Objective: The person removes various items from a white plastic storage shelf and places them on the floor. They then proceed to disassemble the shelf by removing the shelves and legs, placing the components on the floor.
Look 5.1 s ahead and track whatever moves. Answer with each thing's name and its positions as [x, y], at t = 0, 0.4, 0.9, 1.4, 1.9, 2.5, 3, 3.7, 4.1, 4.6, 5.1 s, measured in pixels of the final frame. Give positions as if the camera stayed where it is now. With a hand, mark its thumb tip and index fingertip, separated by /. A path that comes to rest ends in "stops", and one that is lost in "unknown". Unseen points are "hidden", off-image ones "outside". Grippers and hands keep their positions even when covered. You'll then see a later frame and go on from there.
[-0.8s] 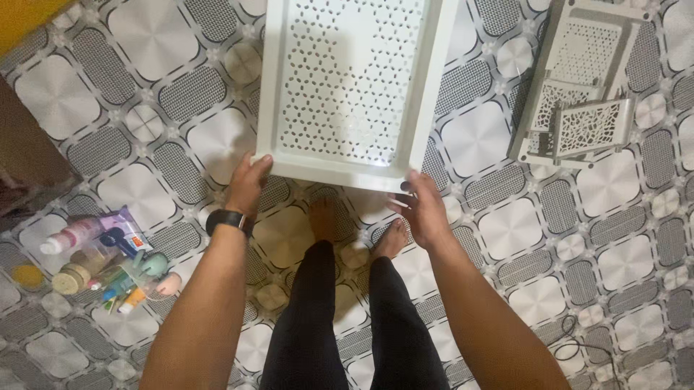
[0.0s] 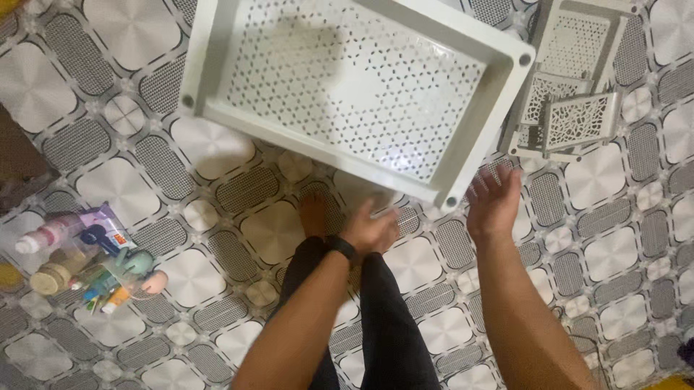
white plastic storage shelf: [356, 85] [347, 81] [362, 72] [438, 111] [426, 100] [418, 79] [413, 78] [433, 63] [436, 64] [416, 48] [427, 12]
left hand: [393, 213]/[372, 198] [181, 150]/[192, 147] [253, 161]/[247, 167] [367, 244]/[372, 239] [363, 211]/[381, 214] [368, 185]/[382, 189] [369, 181]/[382, 177] [334, 164]/[355, 168] [306, 100]/[294, 86] [319, 113]/[302, 108] [375, 148]/[376, 146]
right hand: [519, 175]/[498, 166] [479, 199]/[438, 187] [530, 155]/[489, 140] [409, 223]/[413, 223] [384, 220]/[385, 227] [382, 185]/[381, 195] [386, 187]/[385, 196] [388, 187]/[389, 196] [395, 185]/[392, 192] [443, 155]/[437, 164] [416, 136]/[404, 147]

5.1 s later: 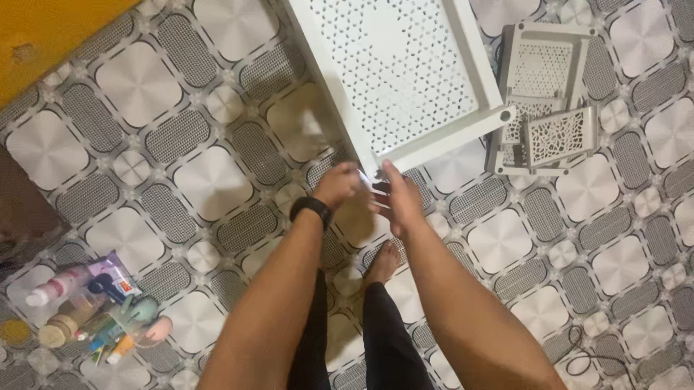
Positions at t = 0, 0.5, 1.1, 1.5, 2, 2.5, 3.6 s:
white plastic storage shelf: [388, 54] [387, 49] [390, 50] [385, 52] [357, 59] [347, 87] [287, 119]
left hand: [356, 176]/[358, 175] [370, 169]/[375, 176] [362, 171]/[372, 166] [354, 164]/[365, 166] [290, 159]/[302, 161] [283, 201]/[317, 191] [324, 194]/[328, 190]
right hand: [390, 162]/[382, 173] [380, 161]/[378, 175] [381, 162]/[376, 176] [376, 172]/[367, 194] [442, 139]/[429, 153] [367, 200]/[365, 205] [440, 171]/[418, 174]

